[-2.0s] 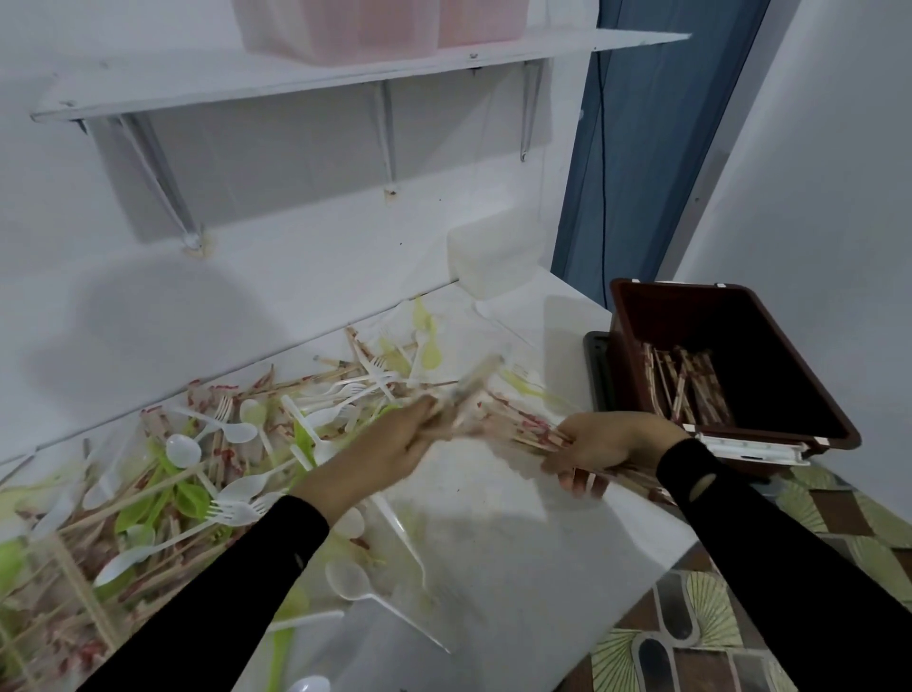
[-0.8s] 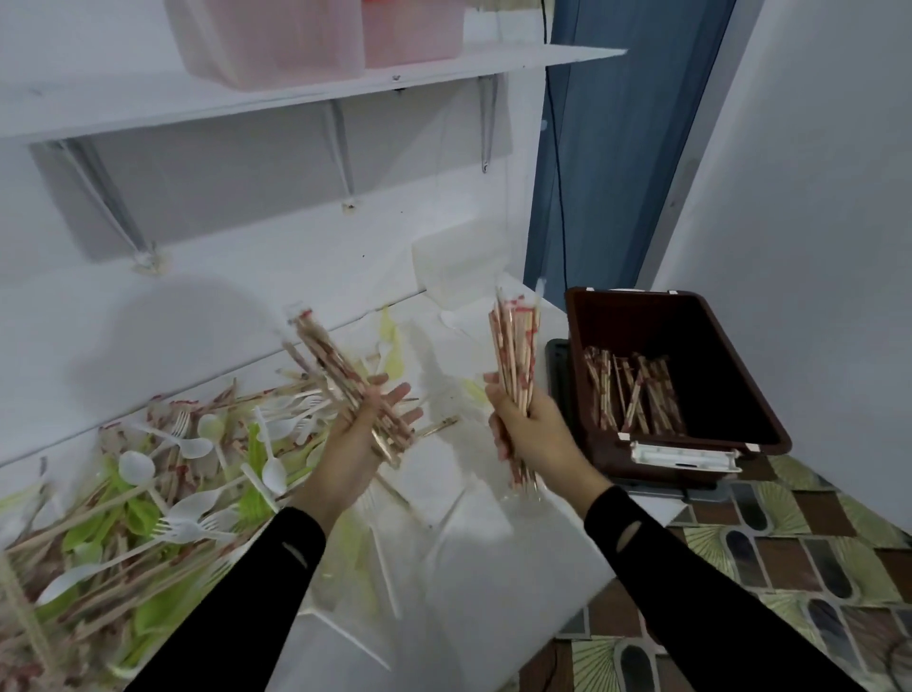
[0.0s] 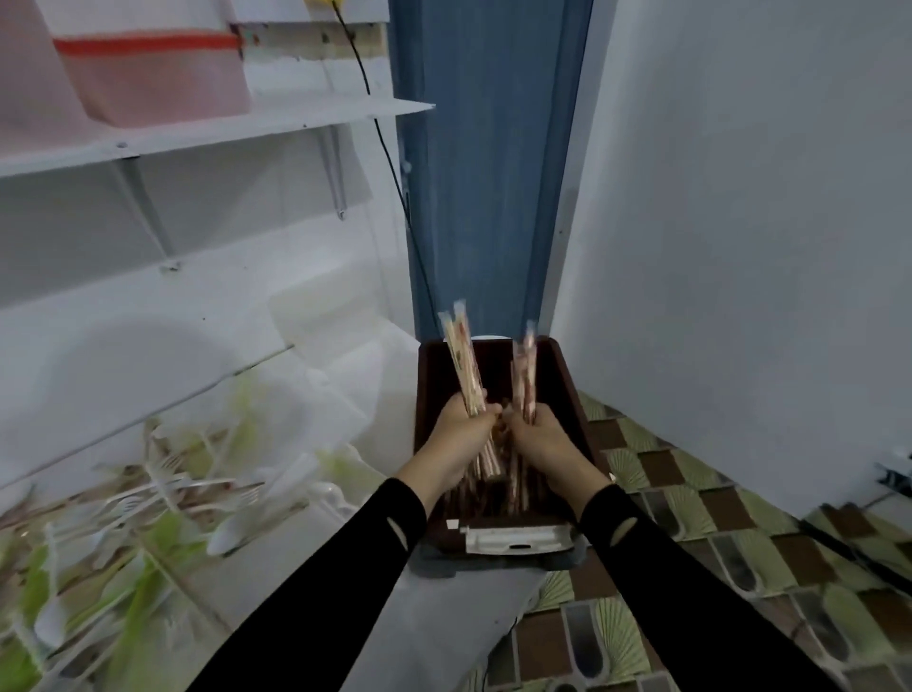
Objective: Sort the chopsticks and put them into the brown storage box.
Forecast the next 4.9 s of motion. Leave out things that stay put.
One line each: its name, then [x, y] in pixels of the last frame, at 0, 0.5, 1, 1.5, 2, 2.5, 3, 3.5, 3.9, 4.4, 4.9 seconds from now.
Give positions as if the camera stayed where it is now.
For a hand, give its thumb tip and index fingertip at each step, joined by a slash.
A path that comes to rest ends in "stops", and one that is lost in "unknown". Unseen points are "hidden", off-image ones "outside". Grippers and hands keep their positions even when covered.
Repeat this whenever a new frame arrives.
bundle of wrapped chopsticks: [473, 399] [470, 445] hidden hidden hidden hidden hidden hidden hidden hidden hidden
bundle of wrapped chopsticks: [523, 407] [514, 443] hidden hidden hidden hidden hidden hidden hidden hidden hidden
bundle of wrapped chopsticks: hidden hidden hidden hidden hidden hidden [193, 505] [171, 521] [126, 519] outside [45, 467]
bundle of wrapped chopsticks: hidden hidden hidden hidden hidden [213, 554] [207, 553] [208, 445] [159, 414] [136, 465] [158, 452]
left hand: [499, 409]/[494, 395] [491, 470]/[482, 429] [419, 430]/[440, 424] [94, 625]/[128, 609] [77, 584]/[109, 569] [186, 492]/[214, 482] [196, 512]/[188, 513] [182, 522]/[184, 523] [136, 512]/[158, 505] outside [73, 458]/[67, 475]
right hand: [503, 411]/[501, 424] [511, 466]/[510, 461] [460, 420]/[446, 401] [220, 584]/[200, 588] [229, 572]/[218, 554] [233, 556]/[244, 552] [220, 539]/[225, 541] [218, 457]/[221, 461] [150, 420]/[162, 439] [132, 484]/[160, 471] [166, 461]/[183, 462]

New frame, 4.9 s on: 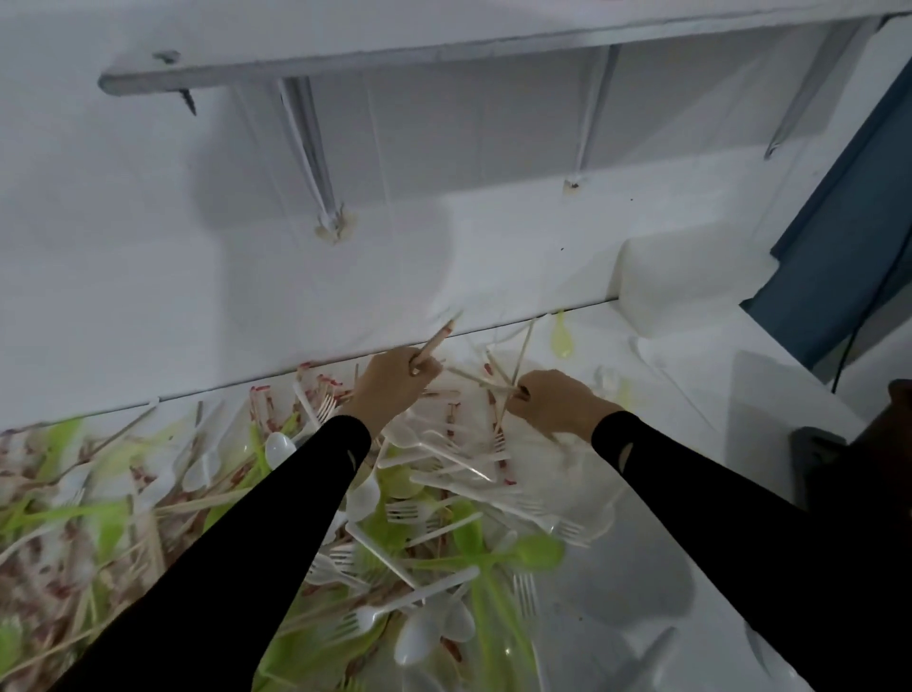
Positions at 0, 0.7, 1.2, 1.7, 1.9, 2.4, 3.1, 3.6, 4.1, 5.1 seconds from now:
bundle of wrapped chopsticks: [416, 362] [393, 387] [385, 345] [399, 355] [449, 387] [462, 389] [647, 412] outside outside outside
bundle of wrapped chopsticks: [510, 387] [490, 393] [495, 413] [535, 374] [585, 362] [605, 380] [848, 452] outside outside outside
left hand: [439, 363]/[428, 375] [392, 386]/[401, 380] [396, 334]/[391, 349] [426, 318]/[420, 352] [470, 395]/[454, 402] [483, 389]/[477, 408] [685, 387]/[688, 360] outside outside outside
right hand: [513, 398]/[534, 409] [468, 384]/[503, 411] [488, 424]/[502, 426] [523, 393]/[541, 403] [567, 381]/[568, 380] [596, 364]/[578, 388] [849, 390]/[805, 395] outside outside outside

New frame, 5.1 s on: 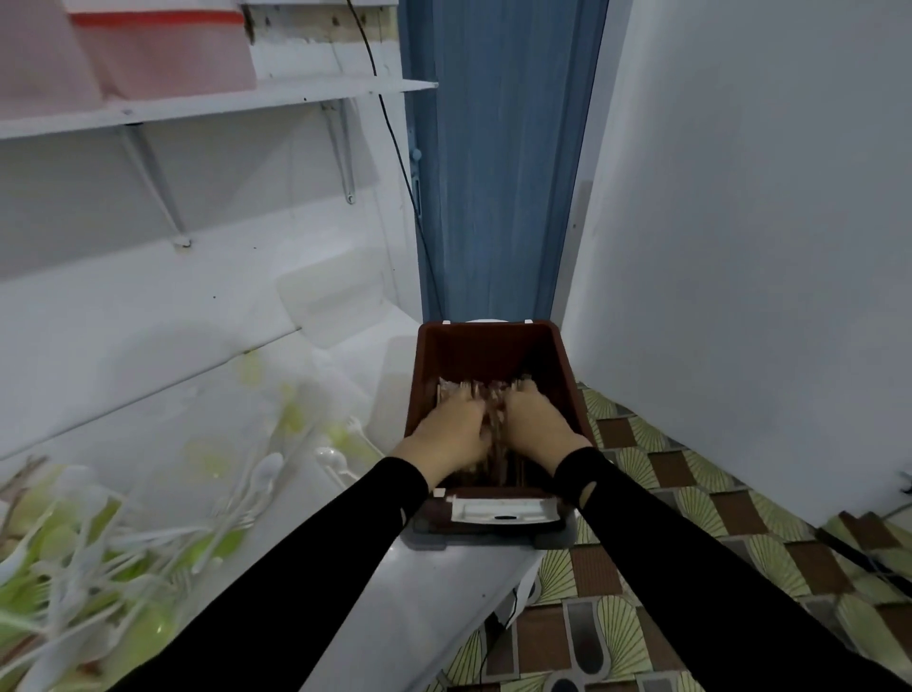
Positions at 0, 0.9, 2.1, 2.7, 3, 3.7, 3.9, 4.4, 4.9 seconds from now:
bundle of wrapped chopsticks: hidden hidden hidden [70, 628] [50, 650] outside outside outside outside
left hand: [487, 429]/[483, 412] outside outside outside outside outside outside outside outside
right hand: [507, 410]/[503, 403] outside [103, 637]/[89, 617] [59, 625]/[85, 616] [41, 662]/[58, 651] outside outside outside outside/[40, 662]

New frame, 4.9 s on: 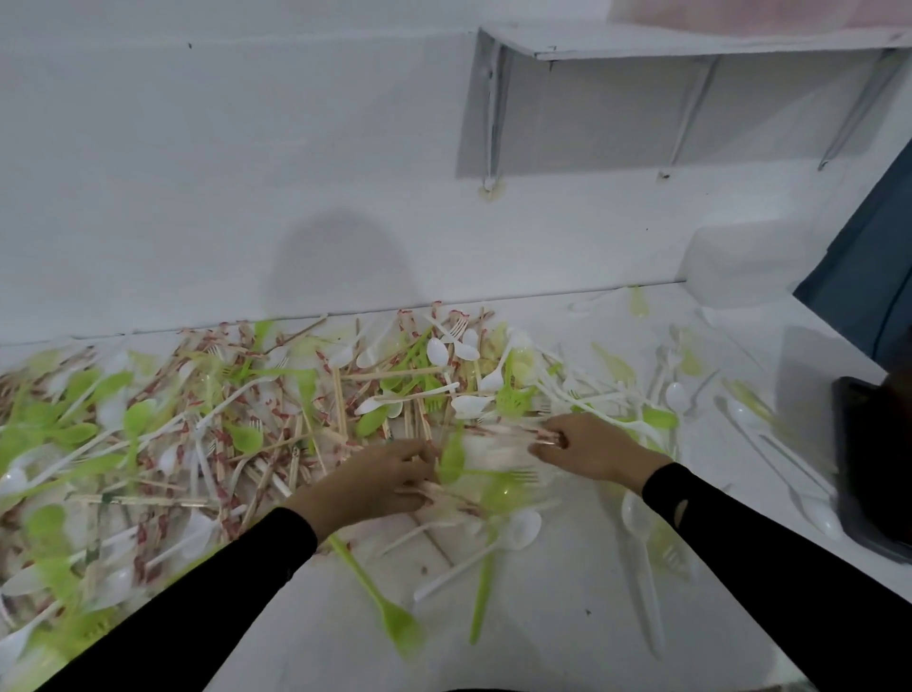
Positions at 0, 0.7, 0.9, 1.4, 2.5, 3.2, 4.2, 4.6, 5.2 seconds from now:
bundle of wrapped chopsticks: [420, 489] [418, 513] [434, 423] [441, 314] [466, 362] [483, 366] [403, 380] [449, 379] [445, 368]
bundle of wrapped chopsticks: [534, 432] [521, 403] [554, 404] [537, 365] [602, 356] [580, 342] [501, 368] stops
left hand: [420, 503]/[428, 484] [419, 511]/[431, 499] [445, 425]/[457, 413] [457, 314]/[454, 327] [483, 355]/[464, 372] [510, 368]/[484, 374] [434, 384]/[417, 365] [476, 375]/[461, 385] [457, 386]/[443, 388]
right hand: [529, 443]/[557, 453] [539, 411]/[523, 401] [567, 412]/[568, 421] [542, 372]/[536, 387] [603, 368]/[617, 377] [579, 358]/[595, 358] [486, 381]/[504, 373] [504, 372]/[512, 366] [497, 377]/[510, 378]

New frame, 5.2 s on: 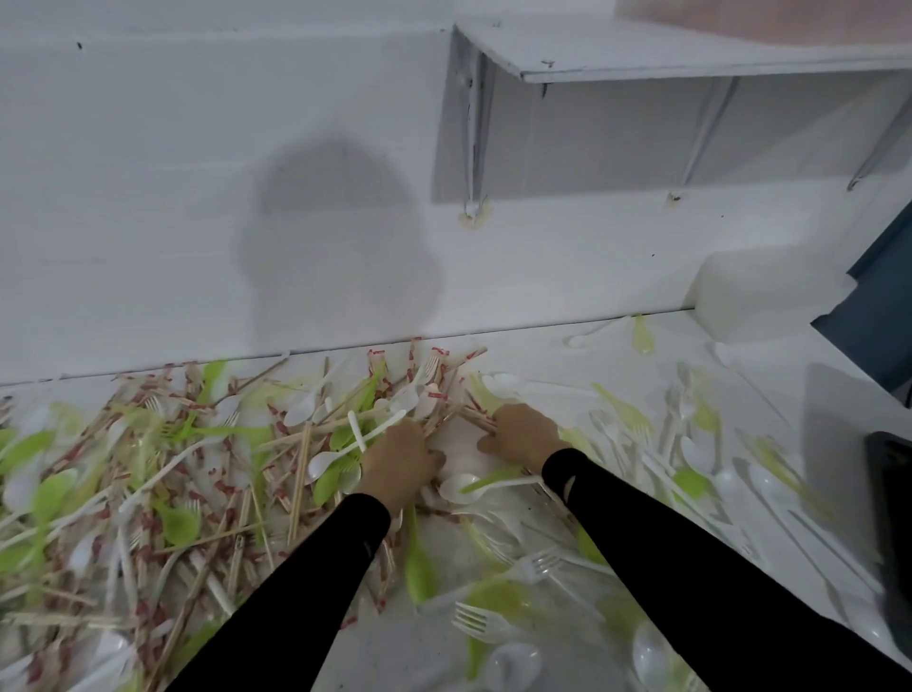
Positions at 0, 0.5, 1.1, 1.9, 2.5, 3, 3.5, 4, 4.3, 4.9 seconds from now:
bundle of wrapped chopsticks: [420, 432] [395, 433] [367, 359] [413, 399] [461, 425] [440, 419] [371, 384] [673, 411] outside outside
bundle of wrapped chopsticks: [487, 424] [550, 375] [566, 375] [489, 383] [514, 410] [534, 432] [599, 392] [898, 474] outside outside
left hand: [434, 454]/[418, 457] [419, 427]/[427, 438] [384, 366]/[395, 368] [438, 401]/[424, 388] [489, 435]/[471, 450] [476, 419]/[469, 428] [406, 376]/[416, 367] [693, 388]/[710, 385] outside outside
right hand: [482, 439]/[498, 439] [528, 366]/[531, 394] [524, 362]/[524, 367] [454, 384]/[484, 403] [491, 406]/[494, 433] [512, 418]/[498, 430] [563, 372]/[549, 345] [828, 420]/[800, 434] outside outside

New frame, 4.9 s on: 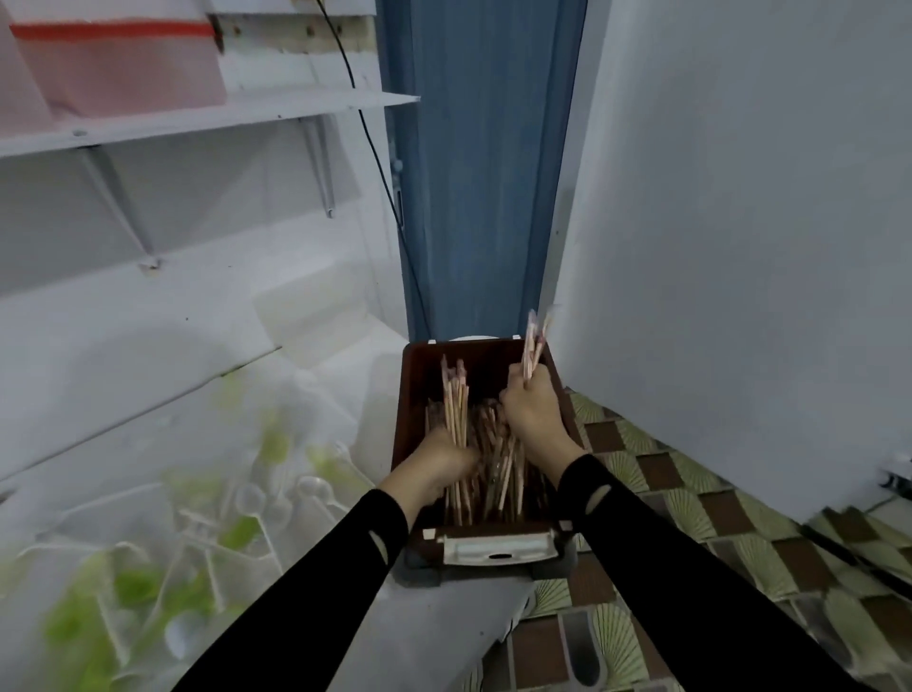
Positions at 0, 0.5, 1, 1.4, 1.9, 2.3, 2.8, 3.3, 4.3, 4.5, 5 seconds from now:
bundle of wrapped chopsticks: [456, 439] [434, 473] hidden hidden hidden hidden hidden hidden hidden hidden hidden
bundle of wrapped chopsticks: [524, 392] [472, 478] hidden hidden hidden hidden hidden hidden hidden hidden hidden
left hand: [478, 455]/[472, 439] [428, 425]/[449, 395] [32, 685]/[62, 660] outside outside outside outside outside outside outside outside
right hand: [514, 366]/[510, 379] [450, 415]/[443, 404] [127, 690]/[133, 681] outside outside outside outside outside outside outside outside

